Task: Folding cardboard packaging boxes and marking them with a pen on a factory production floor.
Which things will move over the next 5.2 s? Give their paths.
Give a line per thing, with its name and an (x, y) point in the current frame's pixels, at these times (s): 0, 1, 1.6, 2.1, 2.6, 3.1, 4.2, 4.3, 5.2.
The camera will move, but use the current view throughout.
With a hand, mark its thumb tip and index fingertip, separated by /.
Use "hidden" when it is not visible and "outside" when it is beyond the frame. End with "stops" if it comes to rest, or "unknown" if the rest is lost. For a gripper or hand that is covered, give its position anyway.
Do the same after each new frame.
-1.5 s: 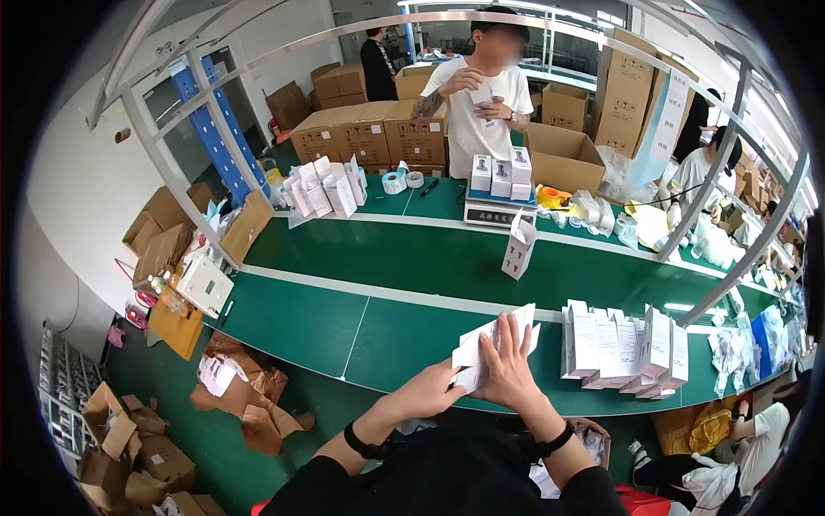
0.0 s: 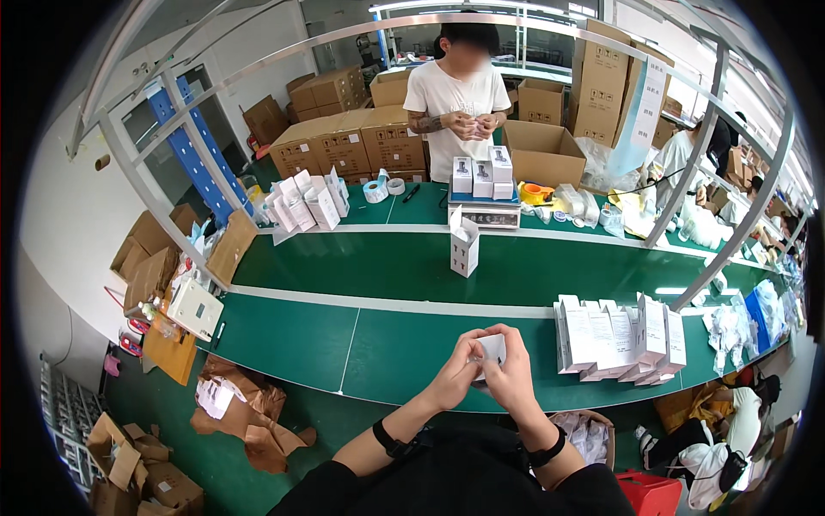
white folded product box: (490, 353) (610, 328) (365, 331) hidden hidden hidden hidden hidden hidden
left hand: (480, 363)/(486, 353) outside (321, 449)/(328, 432) (155, 452)/(160, 458) (285, 502)/(288, 504) (217, 484)/(223, 488) (219, 407)/(215, 410) (216, 406)/(215, 409) (231, 414)/(238, 417)
right hand: (489, 357)/(492, 332) (622, 365)/(636, 348) (434, 383)/(429, 376) (349, 412)/(354, 411) (295, 407)/(301, 408) (264, 405)/(270, 405) (223, 393)/(237, 398) (224, 393)/(237, 398) (231, 398)/(240, 404)

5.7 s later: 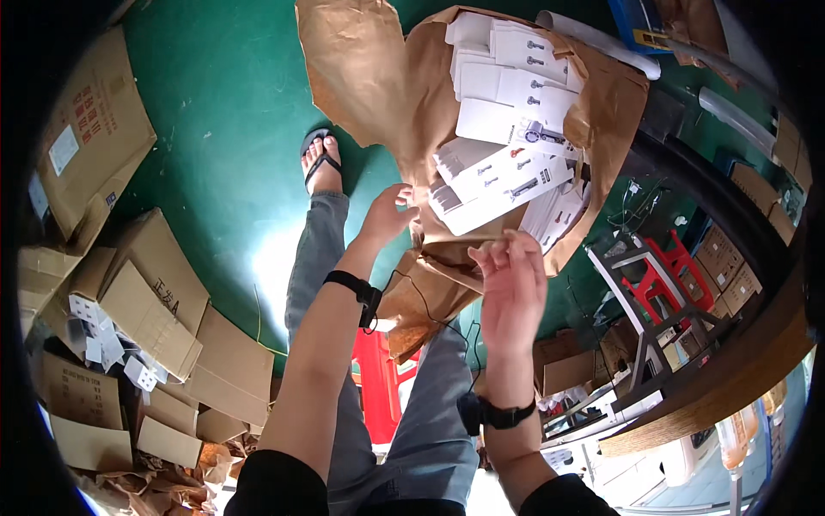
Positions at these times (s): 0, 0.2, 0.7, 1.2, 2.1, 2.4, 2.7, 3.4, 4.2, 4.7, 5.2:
stack of flat white fan boxes: (498, 184) (498, 184) (495, 183) (511, 194) (517, 429) outside outside (574, 497) (605, 441) stops
left hand: (420, 211)/(410, 189) (436, 194)/(428, 177) (444, 185)/(439, 175) (478, 225)/(464, 214) (403, 407)/(395, 359) outside outside (605, 482)/(603, 449) (584, 451)/(572, 443) (631, 431)/(624, 417) (618, 431)/(603, 419)
right hand: (520, 250)/(507, 240) (565, 509)/(542, 503) (545, 485)/(547, 486) (525, 210)/(504, 198) (463, 365)/(425, 333) outside/(526, 514) outside (552, 495)/(573, 464) (616, 440)/(619, 414) (609, 441)/(608, 431) (600, 439)/(596, 422)

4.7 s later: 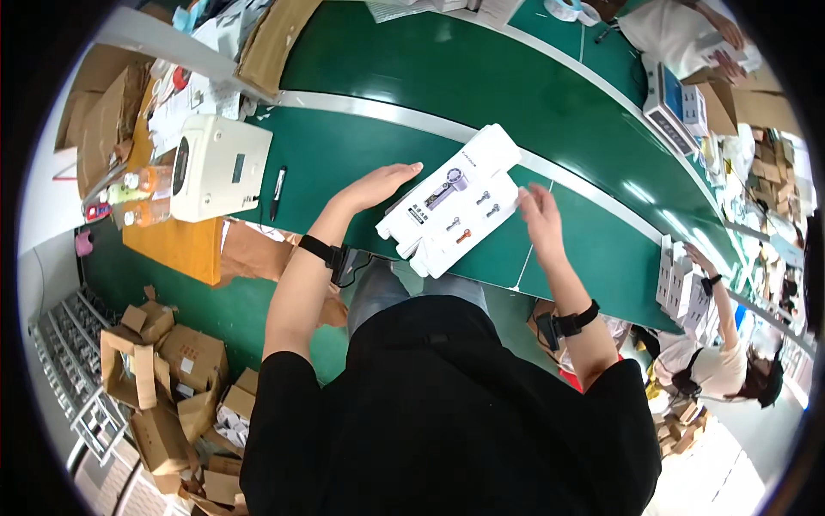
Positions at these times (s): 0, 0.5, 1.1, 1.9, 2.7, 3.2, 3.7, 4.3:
stack of flat white fan boxes: (451, 203) (461, 206) (480, 242) stops
black marker pen: (277, 192) (277, 192) (270, 184) (275, 175) (322, 161) (485, 325) (492, 366) (494, 398)
left hand: (415, 164)/(416, 170) (425, 186)/(437, 201) (267, 195)/(259, 180) (272, 184)/(264, 179) (317, 170)/(317, 165) (452, 299)/(461, 280) (447, 327)/(456, 311) (458, 335)/(480, 311)
right hand: (518, 192)/(529, 184) (494, 213)/(472, 209) unknown

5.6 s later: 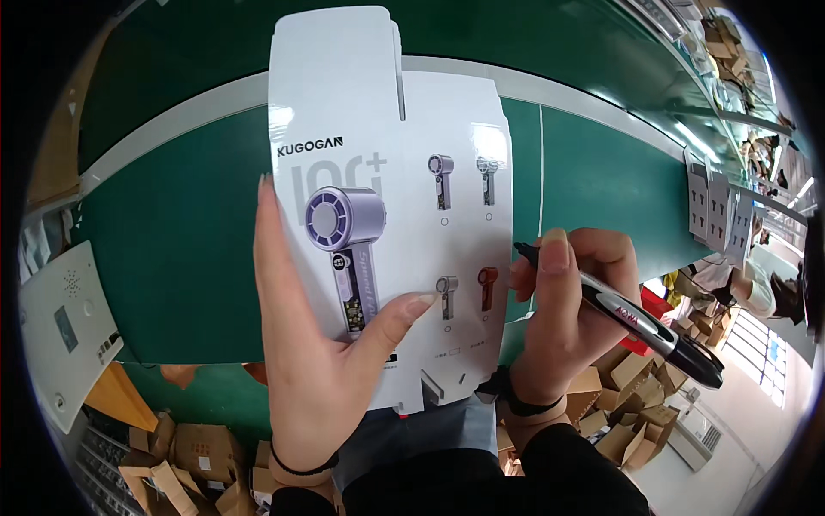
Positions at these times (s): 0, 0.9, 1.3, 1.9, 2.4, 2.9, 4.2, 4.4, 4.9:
black marker pen: (619, 312) (565, 414) (617, 326) (556, 412) (607, 301) (566, 414) (589, 292) (580, 394) (604, 316)
black marker cap: (697, 362) (625, 448) (691, 366) (618, 446) (687, 348) (626, 450) (663, 337) (645, 436) (674, 365)
flat white fan box: (393, 213) (396, 251) (203, 271) (207, 277) (207, 277) (207, 277) hidden hidden hidden
flat white fan box: hidden hidden (403, 259) (396, 254) (192, 272) (193, 280) hidden hidden hidden
flat white fan box: hidden hidden hidden hidden hidden hidden (388, 259) (397, 254) (191, 276)
left hand: (415, 291)/(293, 178) (408, 283)/(296, 181) (161, 312)/(113, 274) (408, 286)/(295, 202) (168, 294)/(121, 263) (394, 291)/(285, 213) (221, 289)/(136, 263) (402, 294)/(295, 216) (156, 329)/(112, 301)
right hand: (532, 235)/(555, 238) (457, 354)/(497, 353) (549, 253)/(561, 286) (488, 349)/(518, 365) (529, 215)/(548, 258) (491, 348)/(516, 367) (508, 219)/(532, 246) (514, 312)/(540, 331) (528, 235)/(549, 271)

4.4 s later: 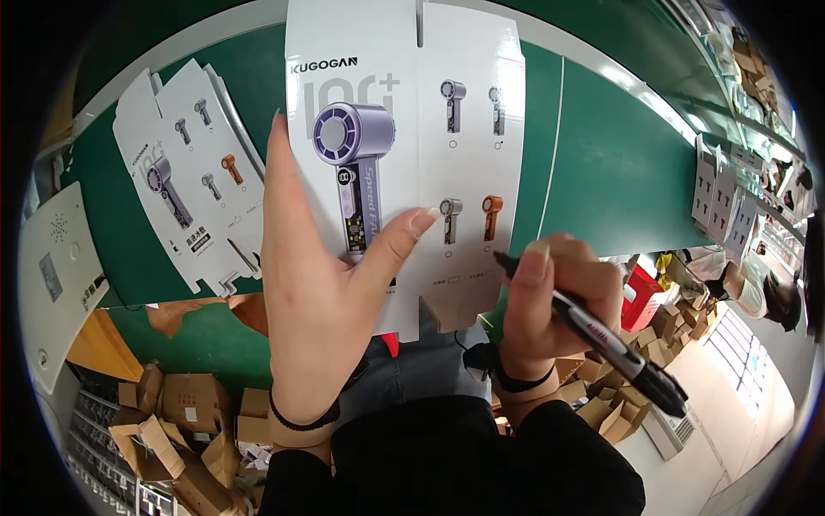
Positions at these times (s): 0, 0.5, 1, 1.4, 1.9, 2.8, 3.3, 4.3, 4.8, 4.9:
black marker pen: (596, 335) (622, 256) (545, 356) (603, 237) (579, 367) (600, 348) (616, 225) (603, 233) (569, 362) (597, 323)
black marker cap: (661, 390) (690, 318) (605, 409) (675, 300) (619, 414) (636, 399) (690, 286) (665, 296) (615, 410) (649, 380)
flat white fan box: (406, 165) (177, 193) (173, 187) hidden hidden hidden hidden hidden hidden hidden
flat white fan box: hidden (406, 171) (395, 163) (174, 200) (174, 200) hidden hidden hidden hidden hidden
flat white fan box: hidden hidden hidden (387, 171) (378, 165) (164, 201) hidden hidden hidden hidden
flat white fan box: hidden hidden hidden hidden hidden (394, 168) (169, 198) hidden hidden hidden
flat white fan box: hidden hidden hidden hidden hidden hidden hidden (399, 168) (398, 165) (320, 177)
left hand: (408, 209)/(297, 122) (133, 250)/(92, 232) (386, 206)/(273, 126) (178, 232)/(102, 207) (337, 222)/(199, 145) (400, 213)/(283, 134) (136, 258)/(101, 230) (215, 230)/(149, 186) (368, 219)/(245, 141) (256, 260)/(151, 202)
right hand: (530, 236)/(554, 263) (549, 159)/(567, 201) (489, 281)/(517, 298) (518, 144)/(543, 174) (502, 279)/(531, 289) (574, 274)/(572, 289) (534, 132)/(556, 169) (526, 141)/(544, 176) (495, 273)/(526, 292) (536, 252)/(561, 272)

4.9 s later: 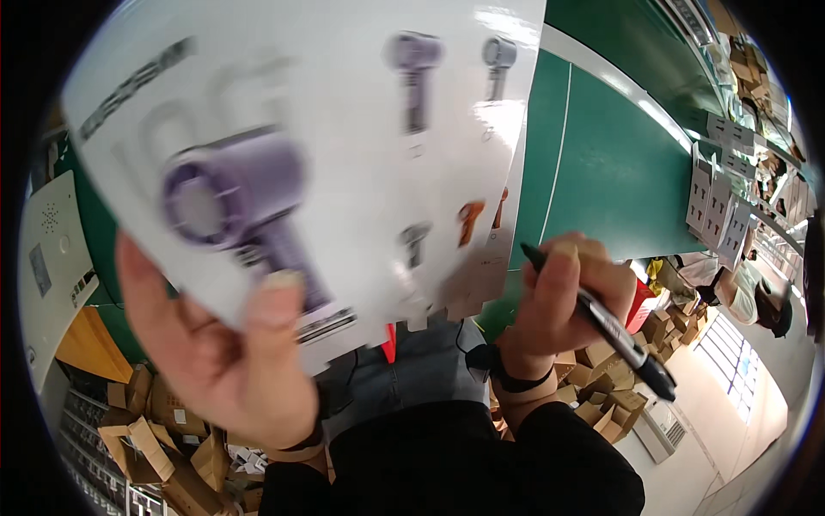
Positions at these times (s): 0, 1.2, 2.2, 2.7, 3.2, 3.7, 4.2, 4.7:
black marker pen: (606, 325) (616, 232) (599, 267) (599, 341) (622, 211) (589, 321) (615, 243) (548, 326)
black marker cap: (657, 379) (683, 296) (660, 337) (639, 383) (686, 265) (660, 378) (677, 298) (607, 368)
flat white fan box: hidden hidden (402, 164) (400, 162) (148, 207) (150, 191) hidden hidden
flat white fan box: hidden hidden hidden hidden (382, 155) (384, 153) (142, 195) (163, 182)
left hand: (256, 262)/(142, 198) (140, 230)/(79, 224) (332, 190)/(237, 121) (407, 203)/(288, 124) (108, 277)/(74, 252) (398, 194)/(309, 126) (99, 250)/(64, 245) (403, 191)/(298, 111)
right hand: (545, 255)/(568, 275) (529, 135)/(552, 173) (508, 170)/(535, 195) (551, 268)/(568, 281) (542, 125)/(554, 158) (497, 213)/(520, 243) (543, 153)/(556, 187) (480, 247)/(511, 269)

